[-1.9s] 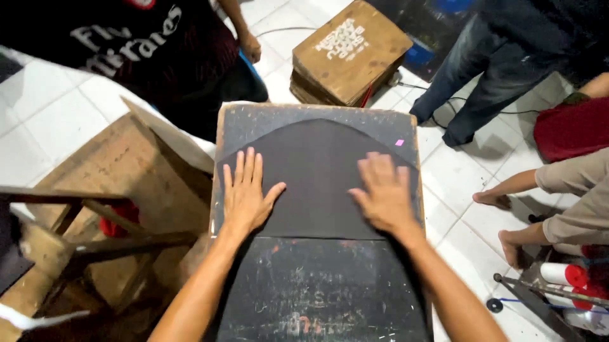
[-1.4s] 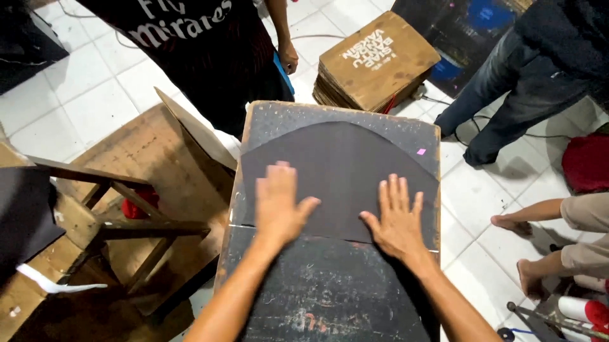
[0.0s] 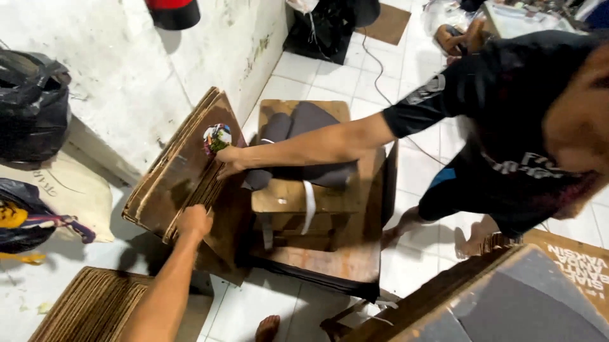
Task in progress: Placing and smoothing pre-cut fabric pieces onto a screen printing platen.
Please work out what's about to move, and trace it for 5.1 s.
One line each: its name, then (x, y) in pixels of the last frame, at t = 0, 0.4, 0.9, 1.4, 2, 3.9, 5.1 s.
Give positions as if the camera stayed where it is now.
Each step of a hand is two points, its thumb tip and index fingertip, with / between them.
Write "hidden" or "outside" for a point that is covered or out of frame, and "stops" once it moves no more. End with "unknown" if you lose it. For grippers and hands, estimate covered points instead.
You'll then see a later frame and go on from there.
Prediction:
left hand: (206, 218)/(203, 222) (218, 215)/(214, 211) (242, 173)/(236, 164) (299, 158)/(282, 152) (307, 152)/(292, 139) (331, 130)/(333, 118) (292, 157)/(292, 157)

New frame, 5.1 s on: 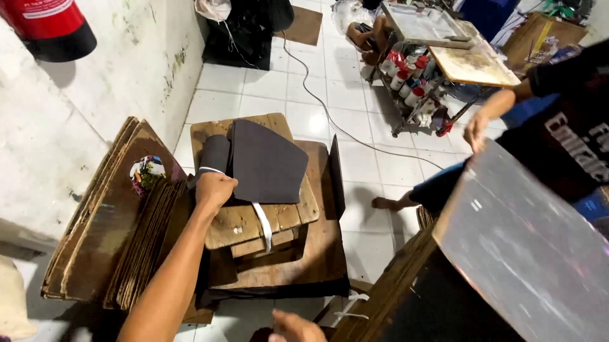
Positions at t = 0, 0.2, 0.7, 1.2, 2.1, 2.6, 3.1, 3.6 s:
dark grey fabric sleeve piece: (267, 163) (266, 165) (264, 159) (382, 207) (347, 258) outside outside outside
left hand: (234, 182)/(234, 182) (240, 176)/(240, 174) (244, 157)/(247, 164) (301, 115)/(302, 107) (376, 224)/(382, 219) outside outside outside/(369, 299)
right hand: (270, 339)/(271, 311) (267, 241)/(268, 232) (274, 173)/(271, 169) (403, 173)/(406, 168) (409, 252)/(404, 249) outside outside outside

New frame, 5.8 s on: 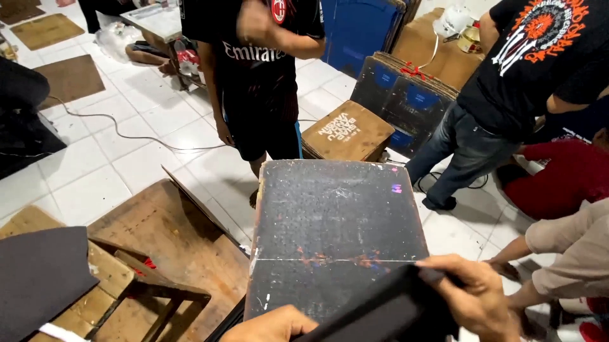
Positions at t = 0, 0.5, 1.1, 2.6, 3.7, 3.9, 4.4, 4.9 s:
dark grey fabric sleeve piece: (390, 314) (367, 323) (348, 315) (335, 176) (337, 202) (337, 207) (338, 212) (339, 215)
right hand: (424, 269)/(419, 262) (419, 219)/(413, 211) (354, 324)/(341, 308) (395, 192)/(401, 190) (408, 244)/(408, 239) (409, 250)/(409, 244) (412, 255)/(411, 250) (415, 226)/(419, 221)

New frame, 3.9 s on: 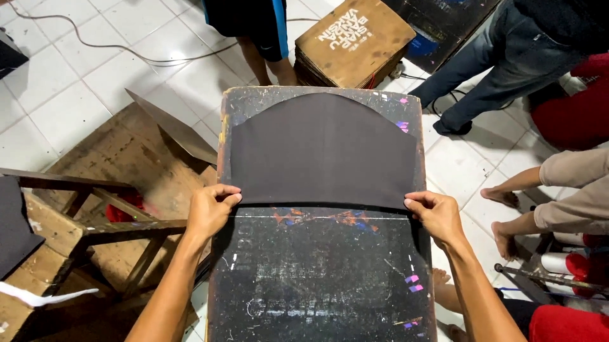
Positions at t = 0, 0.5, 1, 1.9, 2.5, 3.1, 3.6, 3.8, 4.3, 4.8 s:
left hand: (239, 198)/(239, 191) (238, 208)/(240, 202) (235, 170)/(227, 161) (231, 150)/(228, 143) (228, 149)/(227, 142) (291, 196)/(287, 169) (327, 251)/(322, 213) (293, 227)/(292, 205) (328, 104)/(327, 99) (328, 108)/(326, 101)
right hand: (406, 204)/(407, 197) (409, 211)/(408, 205) (418, 177)/(425, 170) (416, 155)/(419, 148) (421, 155)/(421, 150) (413, 184)/(418, 167) (350, 234)/(343, 211) (392, 222)/(387, 208) (405, 144)/(407, 137) (415, 151)/(418, 147)

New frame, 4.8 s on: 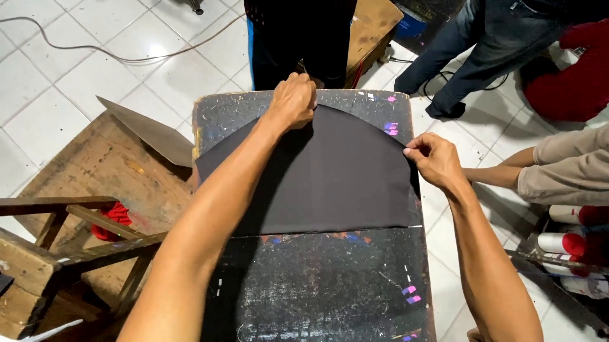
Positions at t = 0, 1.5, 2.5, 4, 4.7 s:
left hand: (311, 109)/(308, 103) (211, 238)/(214, 236) (318, 213)/(294, 180) (295, 182)/(254, 157) (279, 173)/(250, 149)
right hand: (406, 153)/(409, 148) (269, 233)/(267, 238) (334, 227)/(341, 195) (309, 178)/(308, 142) (252, 275)/(249, 248)

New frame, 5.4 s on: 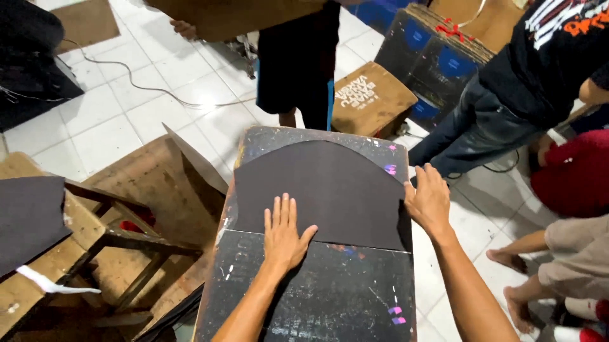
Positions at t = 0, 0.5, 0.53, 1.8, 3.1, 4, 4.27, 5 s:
dark grey fabric sleeve piece: (30, 219) (30, 219) (30, 219) (30, 219) outside (234, 279) (312, 265) (338, 118)
left hand: (316, 227)/(293, 201) (315, 234)/(293, 207) (315, 235)/(293, 207) outside outside (115, 291)/(116, 285) (171, 246)/(182, 240) (244, 103)/(247, 96)
right hand: (407, 184)/(416, 172) (413, 181)/(410, 179) (414, 181)/(414, 179) (70, 242)/(65, 236) outside (323, 276)/(318, 268) (434, 265)/(444, 258) (442, 124)/(440, 121)

